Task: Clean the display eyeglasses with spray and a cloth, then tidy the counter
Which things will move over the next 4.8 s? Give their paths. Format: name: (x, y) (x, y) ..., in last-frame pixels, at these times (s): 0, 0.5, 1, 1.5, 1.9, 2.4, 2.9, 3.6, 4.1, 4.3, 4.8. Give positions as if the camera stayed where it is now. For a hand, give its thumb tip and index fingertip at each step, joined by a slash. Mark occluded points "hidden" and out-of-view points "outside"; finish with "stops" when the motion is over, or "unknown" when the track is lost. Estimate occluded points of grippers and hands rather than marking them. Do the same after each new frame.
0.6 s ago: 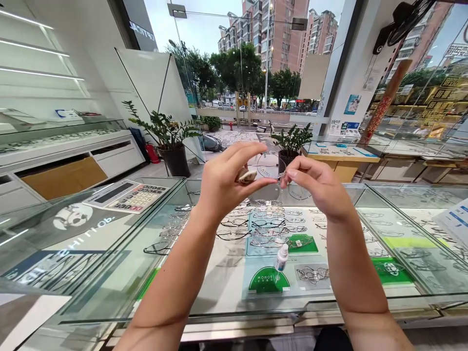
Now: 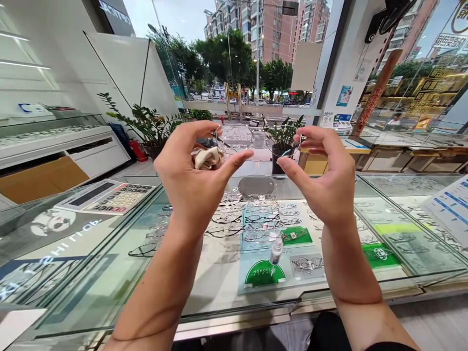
thin-rimmed eyeglasses with teal tips: (260, 143) (261, 141) (261, 140) (260, 140) (261, 140) (261, 142) (261, 143) (262, 143) (265, 141) (266, 137) (266, 135)
left hand: (254, 157)/(227, 129) (242, 155)/(229, 129) (243, 155)/(233, 131) (248, 157)/(234, 133) (249, 157)/(234, 132) (248, 159)/(235, 135) (248, 160)/(234, 136) (249, 159)/(236, 134) (250, 157)/(238, 126) (251, 156)/(237, 123) (258, 159)/(233, 120)
right hand: (281, 158)/(292, 133) (284, 155)/(297, 131) (285, 157)/(295, 135) (287, 159)/(293, 138) (286, 159)/(294, 139) (286, 161)/(294, 142) (286, 161)/(295, 142) (287, 161)/(298, 142) (288, 158)/(300, 136) (290, 157)/(305, 135) (290, 159)/(310, 124)

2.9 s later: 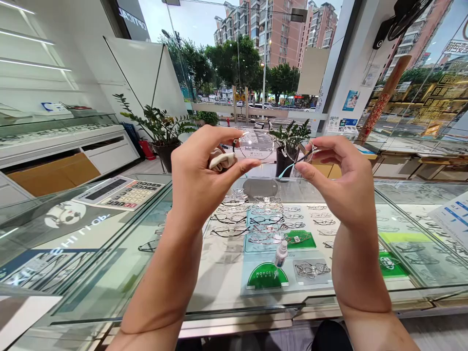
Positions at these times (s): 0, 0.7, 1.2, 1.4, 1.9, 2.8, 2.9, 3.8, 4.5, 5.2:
left hand: (262, 162)/(249, 140) (263, 162)/(251, 137) (264, 160)/(254, 130) (265, 158)/(253, 127) (273, 162)/(251, 125) (270, 158)/(248, 125) (272, 161)/(248, 125) (274, 161)/(250, 130) stops
right hand: (297, 164)/(306, 147) (298, 164)/(310, 146) (300, 162)/(312, 141) (302, 161)/(317, 140) (302, 162)/(323, 130) (300, 161)/(319, 135) stops

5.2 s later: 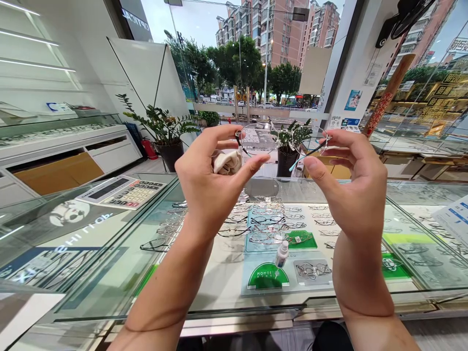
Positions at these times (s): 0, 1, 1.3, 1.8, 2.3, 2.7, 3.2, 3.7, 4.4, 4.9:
left hand: (274, 162)/(252, 128) (272, 159)/(249, 132) (268, 157)/(245, 126) (268, 157)/(245, 124) (269, 158)/(245, 124) (270, 158)/(247, 123) (271, 160)/(249, 126) (271, 158)/(251, 125) (267, 159)/(243, 125) (264, 161)/(238, 124)
right hand: (306, 162)/(321, 134) (306, 159)/(320, 133) (304, 159)/(314, 129) (313, 156)/(315, 129) (320, 150)/(318, 129) (323, 149)/(318, 131) (329, 145)/(321, 134) stops

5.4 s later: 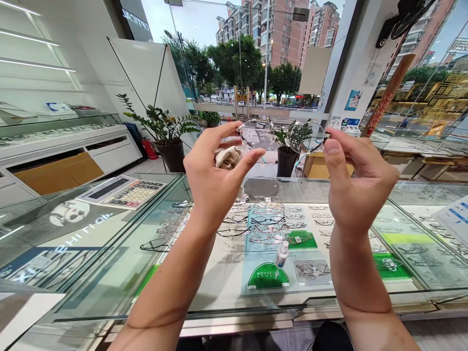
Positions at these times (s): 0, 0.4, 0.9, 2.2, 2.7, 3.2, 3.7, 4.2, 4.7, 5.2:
beige cleaning cloth: (228, 157) (228, 161) (227, 160) (236, 178) (243, 201) (248, 222) (202, 293) (200, 304) (199, 302) (196, 305)
thin-rimmed eyeglasses with teal tips: (281, 136) (281, 142) (281, 143) (279, 140) (299, 158) (297, 154) (206, 181) (188, 194) (192, 194) (195, 198)
left hand: (263, 153)/(242, 124) (264, 157)/(238, 120) (263, 156)/(237, 120) (261, 139)/(241, 125) unknown
right hand: (330, 143)/(327, 129) (331, 139)/(322, 138) (328, 138)/(317, 138) (331, 141)/(311, 136) (284, 171)/(281, 165) (286, 177)/(286, 169) (216, 191)/(219, 190) (199, 193)/(197, 194) (201, 195)/(200, 195) (200, 186)/(202, 187)

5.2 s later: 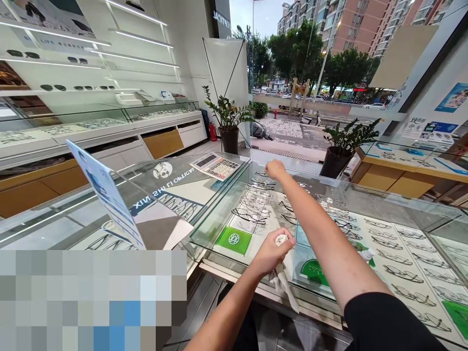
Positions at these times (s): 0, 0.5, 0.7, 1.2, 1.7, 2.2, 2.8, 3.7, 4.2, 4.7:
beige cleaning cloth: (282, 268) (281, 266) (283, 273) (298, 254) (311, 237) (322, 222) (324, 216) (320, 216) (325, 215) (319, 214)
dark-framed eyeglasses: hidden hidden (266, 160) (317, 151) (352, 161) (340, 191) (346, 198) (349, 201) (351, 198) (354, 199)
left hand: (300, 239)/(290, 243) (299, 238)/(290, 242) (300, 241)/(291, 243) (376, 271)/(362, 244) (372, 248)/(362, 246) (335, 195)/(340, 199) (349, 200)/(335, 201) (338, 196)/(328, 197) (342, 190)/(330, 190) (333, 190)/(328, 196)

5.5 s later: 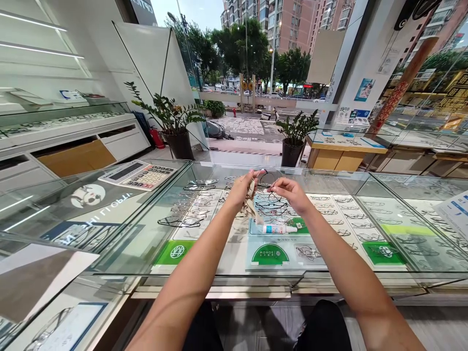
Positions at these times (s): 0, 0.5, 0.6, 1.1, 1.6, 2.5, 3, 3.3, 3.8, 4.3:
beige cleaning cloth: (250, 201) (249, 197) (247, 204) hidden hidden hidden (259, 212) (251, 203) (251, 205) (250, 208)
dark-framed eyeglasses: (269, 180) (269, 173) (280, 170) (291, 170) (292, 172) (294, 172) (297, 174) (291, 176) (282, 178) (283, 181)
small white spray bottle: (278, 229) (278, 229) (278, 229) (292, 229) (291, 229) (282, 229) (264, 190) (249, 179) (253, 180) (254, 183)
left hand: (259, 168)/(265, 175) (253, 166)/(258, 170) (256, 169)/(258, 179) (290, 240)/(288, 230) (286, 234)/(288, 229) (276, 233)/(274, 228) (265, 174)/(268, 182) (244, 157)/(248, 167) (258, 173)/(259, 170) (255, 175)/(262, 175)
right hand: (272, 189)/(275, 190) (283, 181)/(285, 184) (292, 175)/(294, 178) (301, 169)/(303, 171) (302, 168)/(304, 171) (301, 166)/(304, 171) (304, 166)/(305, 170) (298, 168)/(299, 171) (286, 176)/(288, 178) (287, 178)/(288, 180)

